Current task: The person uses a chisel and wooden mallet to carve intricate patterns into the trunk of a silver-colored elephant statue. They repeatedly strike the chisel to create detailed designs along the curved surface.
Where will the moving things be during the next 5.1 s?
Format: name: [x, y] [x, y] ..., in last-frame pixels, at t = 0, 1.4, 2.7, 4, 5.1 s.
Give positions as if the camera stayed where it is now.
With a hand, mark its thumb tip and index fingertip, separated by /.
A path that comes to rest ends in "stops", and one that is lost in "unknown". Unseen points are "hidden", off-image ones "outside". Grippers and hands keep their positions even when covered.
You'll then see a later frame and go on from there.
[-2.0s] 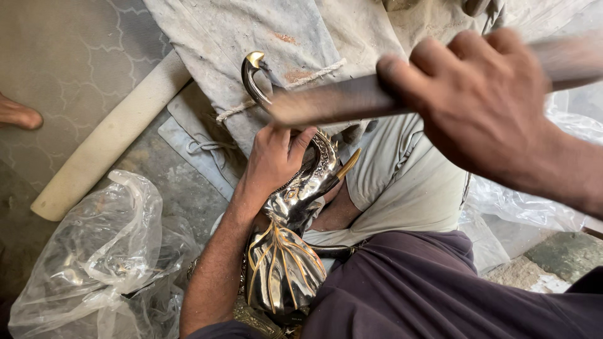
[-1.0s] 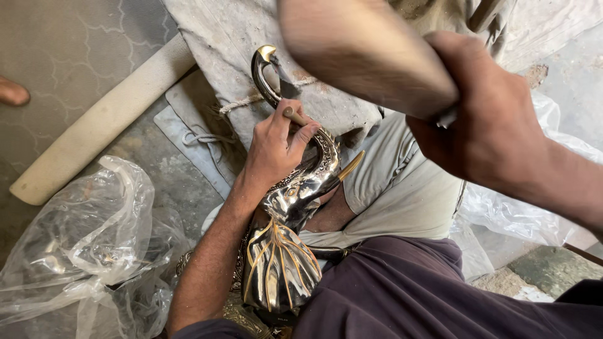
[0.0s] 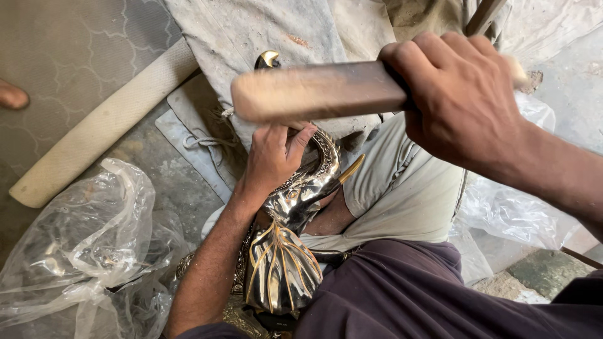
flat wooden mallet: [386, 86] [396, 42] [408, 58] [416, 219] [382, 235]
small metal chisel: [298, 125] [299, 117] [298, 113] [157, 250] [180, 249]
left hand: [311, 132]/[306, 118] [314, 126]/[304, 116] [310, 118]/[297, 111] [179, 233]/[151, 234] [213, 246]/[190, 248]
right hand: [404, 82]/[400, 67] [425, 65]/[414, 28] [413, 49]/[411, 34] [439, 234]/[441, 198] [468, 230]/[472, 218]

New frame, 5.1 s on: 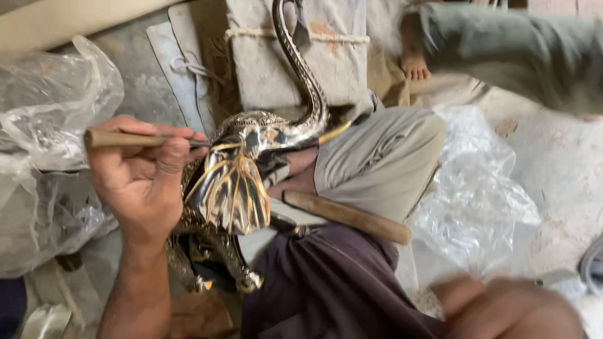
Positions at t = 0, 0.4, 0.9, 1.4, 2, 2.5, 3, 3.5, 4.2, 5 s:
flat wooden mallet: [347, 216] [347, 216] [333, 222] [409, 71] [368, 63] outside outside outside outside outside
small metal chisel: [146, 140] [176, 86] [258, 59] [274, 64] [283, 70] [264, 57] [267, 54] [264, 64] [257, 67] hidden
left hand: [180, 151]/[157, 146] [202, 95]/[186, 80] [271, 68]/[261, 54] [280, 80]/[277, 47] [282, 73]/[284, 55] [275, 70]/[267, 50] [276, 67]/[266, 54] [274, 68]/[268, 52] [274, 73]/[266, 66] [271, 80]/[268, 77]
right hand: [424, 231]/[431, 223] [376, 219]/[380, 202] [351, 239]/[359, 229] [425, 144]/[448, 120] [419, 108]/[423, 78] [411, 61]/[414, 17] [385, 40]/[376, 9] [387, 59]/[374, 26] [382, 19]/outside [360, 18]/[351, 9]

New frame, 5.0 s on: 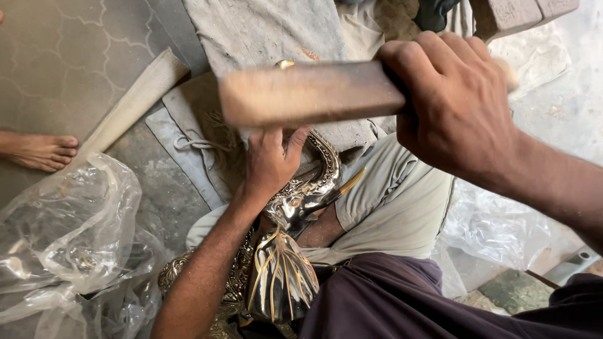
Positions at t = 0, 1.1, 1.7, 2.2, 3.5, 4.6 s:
flat wooden mallet: [377, 88] [423, 88] [409, 70] [415, 71] [426, 88] [420, 94]
small metal chisel: hidden hidden [290, 116] [292, 117] [299, 126] [279, 109]
left hand: [306, 130]/[298, 124] [300, 124]/[294, 114] [305, 120]/[292, 113] [304, 119]/[292, 116] [310, 129]/[304, 121] [289, 116]/[277, 106]
right hand: [403, 71]/[394, 65] [404, 83]/[396, 63] [382, 62]/[374, 42] [389, 66]/[386, 48] [396, 81]/[399, 72] [413, 147]/[426, 98]

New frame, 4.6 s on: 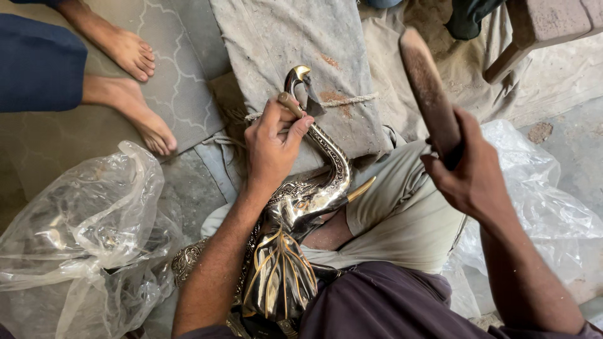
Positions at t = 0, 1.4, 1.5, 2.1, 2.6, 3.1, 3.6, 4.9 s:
flat wooden mallet: [438, 108] outside outside outside outside outside outside outside
small metal chisel: [296, 108] [255, 60] [256, 59] [254, 62] [256, 67] [253, 65] [255, 66] [259, 74]
left hand: [305, 116]/[294, 105] [275, 70]/[248, 54] [275, 71]/[246, 50] [274, 73]/[246, 57] [274, 75]/[246, 59] [275, 76]/[247, 63] [276, 77]/[245, 58] [278, 80]/[252, 73]
right hand: [425, 161]/[444, 114] outside outside outside outside outside outside outside

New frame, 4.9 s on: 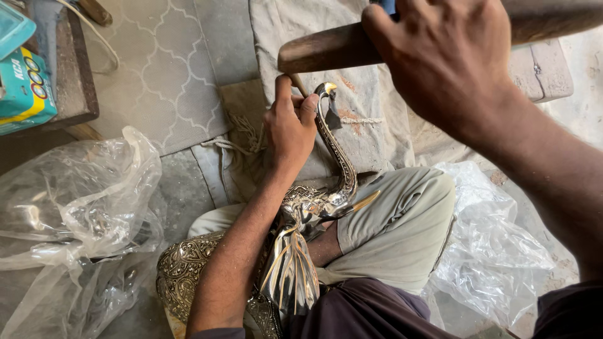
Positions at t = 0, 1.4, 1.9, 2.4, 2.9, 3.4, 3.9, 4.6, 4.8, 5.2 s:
flat wooden mallet: [438, 33] [470, 176] [467, 166] [461, 165] [461, 162] [451, 171] [432, 178] [438, 191] [453, 159] [439, 139]
small metal chisel: hidden hidden hidden hidden hidden outside [209, 157] [325, 135] [338, 132] [345, 131]
left hand: [315, 94]/[293, 84] [130, 309]/[87, 334] [120, 289]/[87, 315] [123, 276]/[105, 287] [135, 286]/[117, 293] outside [232, 163]/[212, 149] [339, 146]/[330, 127] [343, 147]/[338, 122] [348, 146]/[347, 122]
right hand: [411, 16]/outside [449, 172]/[456, 172] [447, 180]/[457, 174] [451, 188]/[469, 180] [450, 185]/[468, 175] [435, 189]/[451, 175] [421, 197]/[435, 180] [419, 206]/[437, 188] [432, 187]/[449, 164] [446, 162]/[454, 134]

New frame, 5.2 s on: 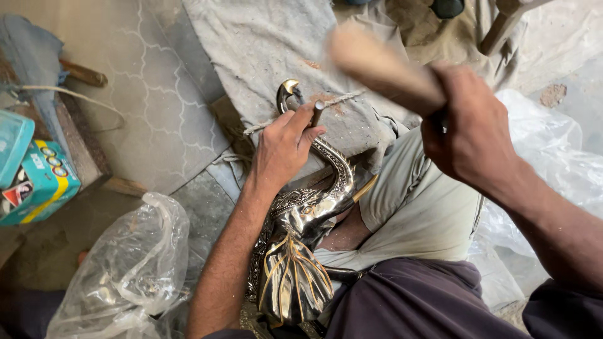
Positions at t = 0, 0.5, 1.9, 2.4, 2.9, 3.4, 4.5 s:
flat wooden mallet: [415, 87] [434, 117] [392, 57] [365, 49] [406, 51] [352, 58] [390, 48]
small metal chisel: [317, 115] [323, 122] [280, 112] [279, 110] [282, 115] [280, 108] [277, 110]
left hand: [324, 129]/[315, 105] [329, 130]/[320, 108] [297, 117]/[282, 116] [298, 116]/[281, 116] [295, 116]/[282, 116] [297, 115]/[282, 111] [289, 108]/[274, 113]
right hand: [432, 108]/[428, 76] [442, 121]/[438, 91] [418, 63]/[399, 29] [391, 50]/[376, 31] [387, 53]/[381, 49] [389, 48]/[383, 45] [396, 43]/[383, 34]

